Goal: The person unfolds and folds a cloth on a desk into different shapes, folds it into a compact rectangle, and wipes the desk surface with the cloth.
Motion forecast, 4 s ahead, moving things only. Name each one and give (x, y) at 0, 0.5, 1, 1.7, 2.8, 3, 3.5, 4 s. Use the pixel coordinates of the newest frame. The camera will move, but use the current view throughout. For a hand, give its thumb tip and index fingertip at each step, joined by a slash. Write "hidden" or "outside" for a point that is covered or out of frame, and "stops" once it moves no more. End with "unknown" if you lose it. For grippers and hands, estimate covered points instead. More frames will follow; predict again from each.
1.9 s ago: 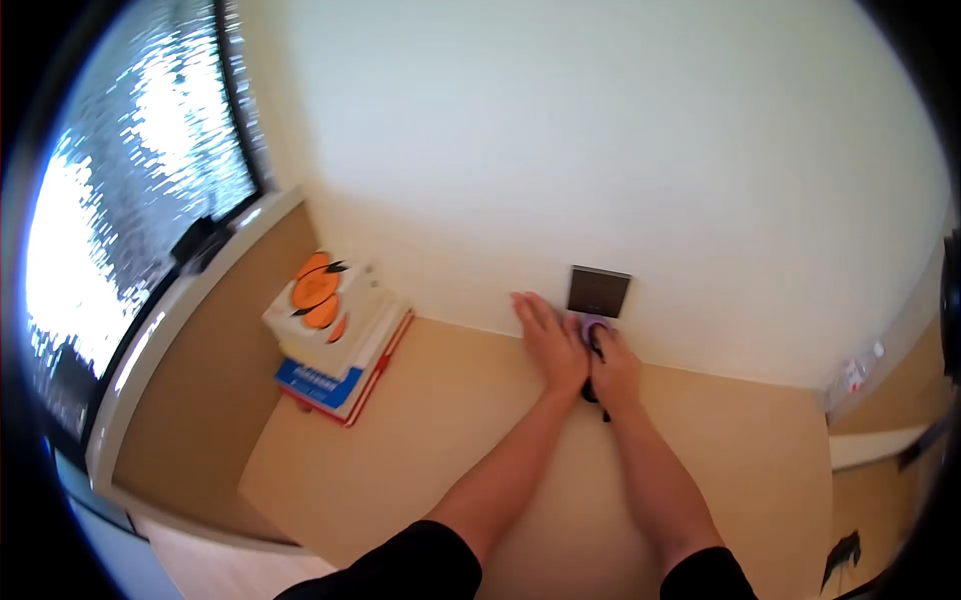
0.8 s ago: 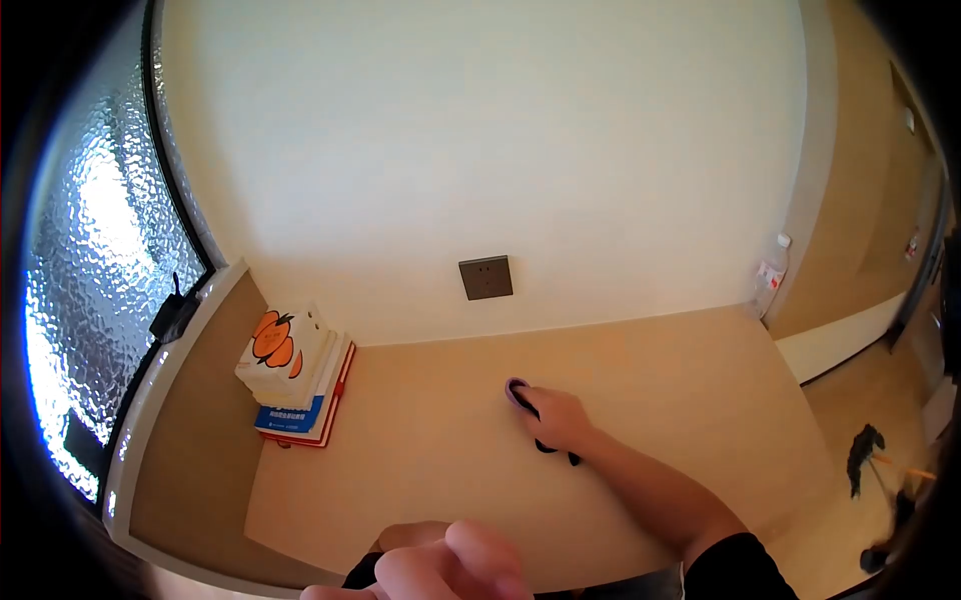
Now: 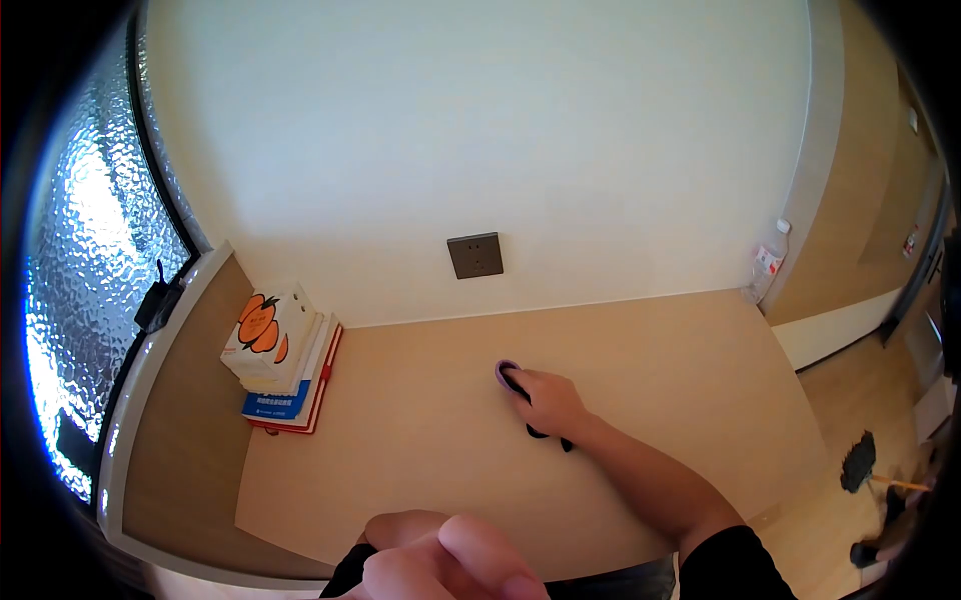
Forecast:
purple and dark gray cloth: (518, 393) (518, 392) (519, 393) (536, 384) (523, 385) (515, 395) (538, 409) (545, 415)
right hand: (516, 396)/(509, 376) (515, 394)/(508, 376) (515, 394)/(507, 375) (523, 371)/(525, 366) (569, 374)/(577, 349) (597, 371)/(593, 349) (626, 424)/(614, 417) (621, 401)/(625, 394)

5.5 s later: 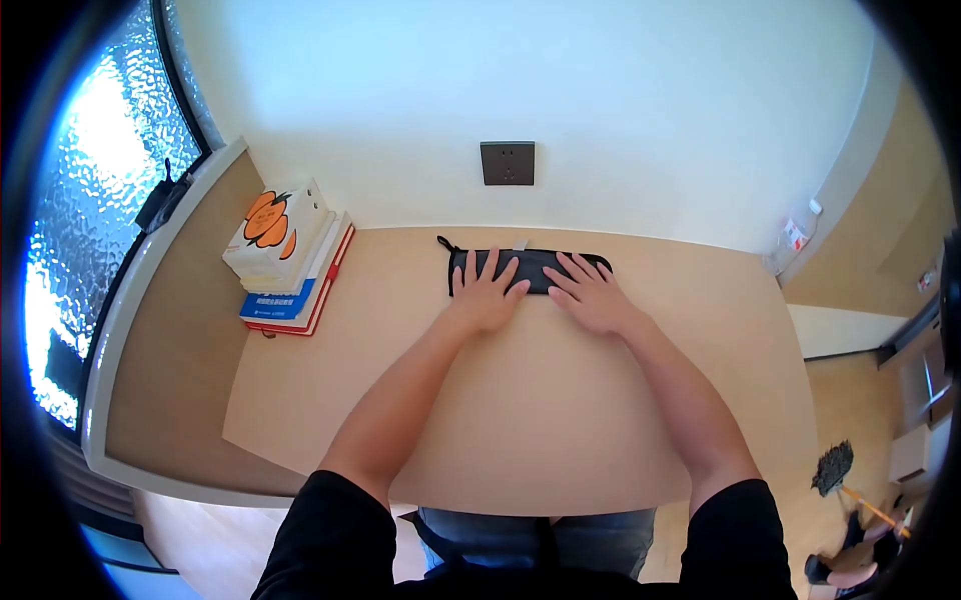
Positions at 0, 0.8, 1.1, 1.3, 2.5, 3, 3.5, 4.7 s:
purple and dark gray cloth: (532, 271) (534, 256) (632, 256) (683, 267) (643, 388) (572, 380) (506, 293) (486, 455)
left hand: (525, 284)/(511, 260) (521, 267)/(485, 246) (619, 271)/(608, 248) (670, 278)/(669, 254) (621, 425)/(627, 377) (550, 420)/(553, 375) (493, 317)/(486, 288) (477, 495)/(466, 444)
right hand: (552, 292)/(549, 269) (533, 258)/(567, 240) (632, 258)/(658, 242) (685, 271)/(704, 256) (650, 408)/(679, 367) (578, 403)/(603, 357) (510, 302)/(541, 270) (502, 496)/(535, 439)

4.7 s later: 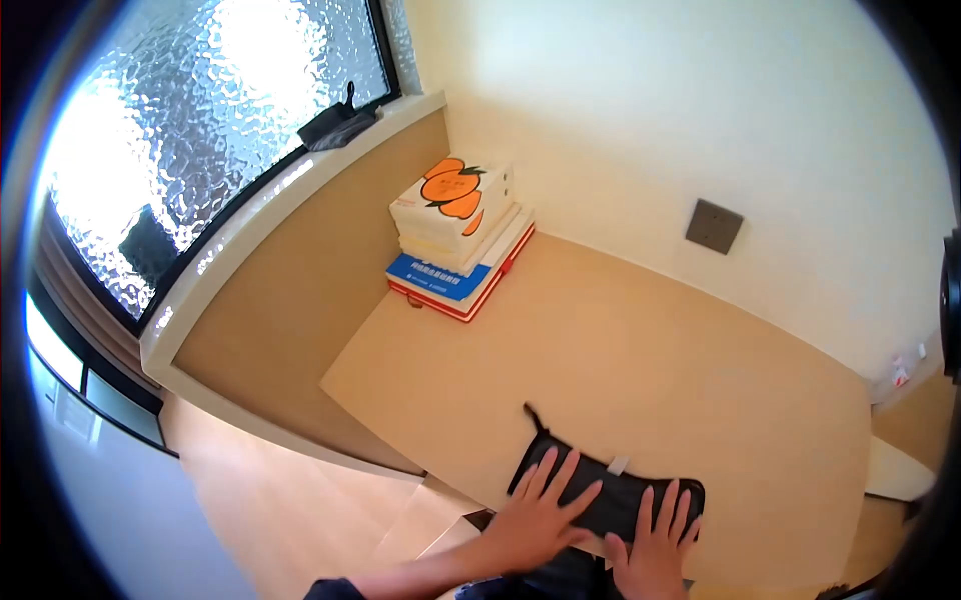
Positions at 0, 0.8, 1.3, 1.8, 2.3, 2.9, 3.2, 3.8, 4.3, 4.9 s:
purple and dark gray cloth: (611, 498) (700, 390) (703, 390) (704, 397) (698, 435) (676, 446) (672, 445) (682, 435) (687, 442) (689, 443)
left hand: (589, 534)/(601, 484) (635, 344)/(629, 330) (640, 345)/(639, 331) (658, 374)/(658, 332) (600, 443)/(637, 426) (642, 368)/(629, 371) (619, 372)/(615, 358) (650, 372)/(647, 359) (685, 412)/(687, 403) (671, 430)/(675, 424)
right hand: (607, 540)/(654, 496) (765, 406)/(775, 399) (757, 416)/(764, 405) (758, 420)/(764, 416) (746, 501)/(737, 498) (758, 423)/(764, 420) (755, 424)/(763, 420) (746, 416)/(753, 406) (714, 427)/(722, 420) (716, 450)/(721, 443)

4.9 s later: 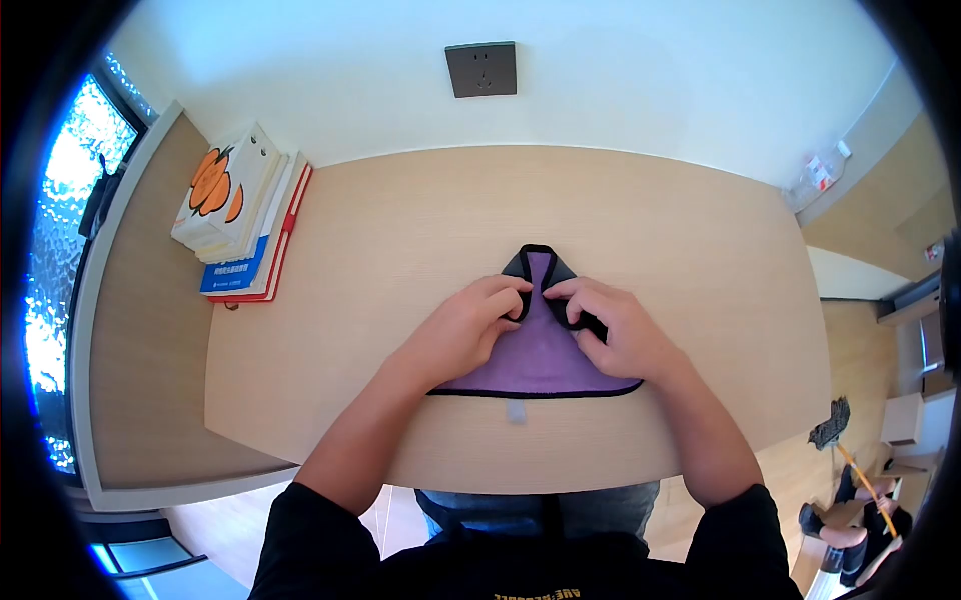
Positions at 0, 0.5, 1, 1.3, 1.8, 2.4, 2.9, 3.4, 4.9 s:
left hand: (508, 324)/(507, 317) (515, 313)/(510, 292) (503, 316)/(513, 263) (501, 314)/(520, 282) (530, 344)/(526, 322) (514, 344)/(510, 341) (523, 362)/(532, 320) (530, 321)/(532, 266) (463, 357)/(480, 338)
right hand: (583, 328)/(582, 319) (573, 318)/(566, 273) (566, 325)/(562, 272) (577, 312)/(575, 264) (561, 340)/(570, 318) (568, 338)/(575, 333) (566, 345)/(576, 335) (550, 316)/(559, 260) (635, 357)/(633, 344)

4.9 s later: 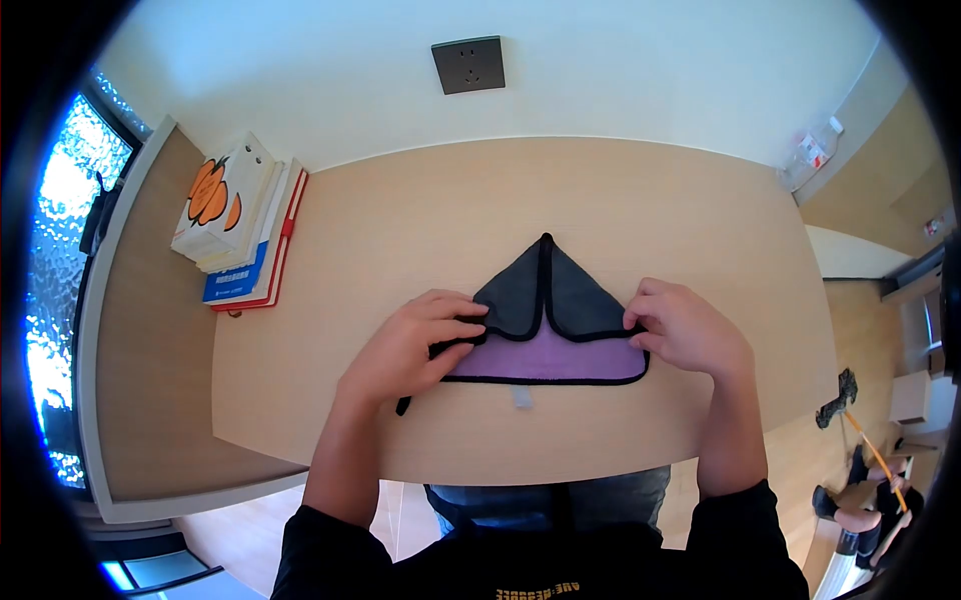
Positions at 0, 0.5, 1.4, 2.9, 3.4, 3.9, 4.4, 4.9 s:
left hand: (465, 349)/(481, 329) (515, 339)/(516, 324) (476, 253)/(466, 243) (510, 327)/(512, 317) (513, 327)/(510, 315) (521, 279)/(531, 235) (525, 294)/(537, 245) (529, 298)/(534, 248)
right hand: (637, 341)/(635, 329) (559, 335)/(571, 314) (597, 255)/(605, 249) (569, 329)/(554, 314) (573, 333)/(589, 319) (555, 300)/(562, 240) stops

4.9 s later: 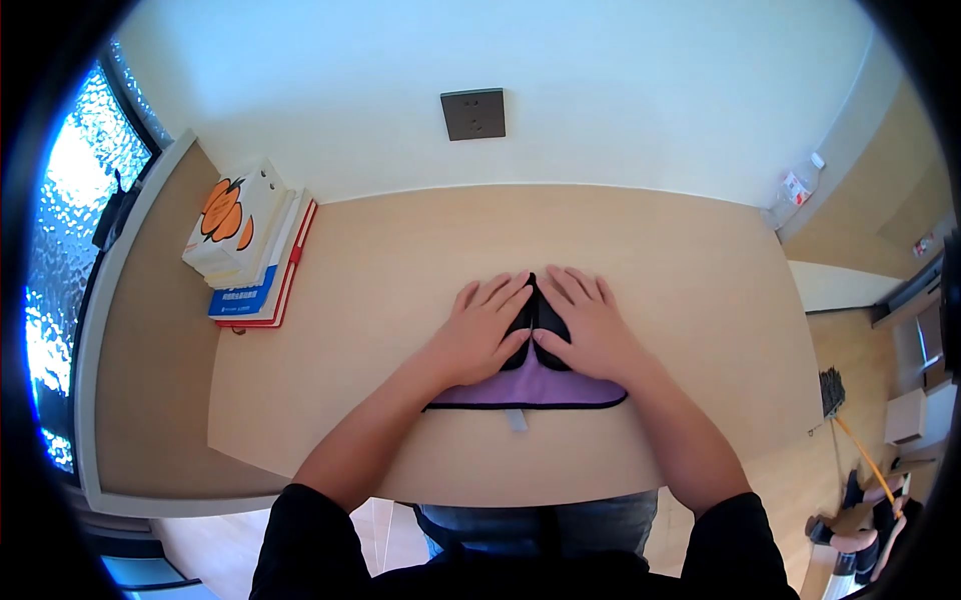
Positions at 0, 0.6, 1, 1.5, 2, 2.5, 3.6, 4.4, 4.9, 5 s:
left hand: (521, 334)/(526, 288) (500, 383)/(509, 355) (506, 387)/(515, 342) (512, 362)/(514, 353) (416, 331)/(422, 312) (418, 375)/(456, 346) (473, 367)/(470, 359) (513, 300)/(497, 302) stops
right hand: (541, 334)/(548, 280) (581, 362)/(580, 330) (557, 379)/(553, 341) (555, 365)/(560, 358) (584, 330)/(587, 320) (611, 334)/(608, 319) (573, 351)/(568, 335) (573, 337)/(569, 307) (551, 348)/(544, 320) (548, 345)/(540, 318)

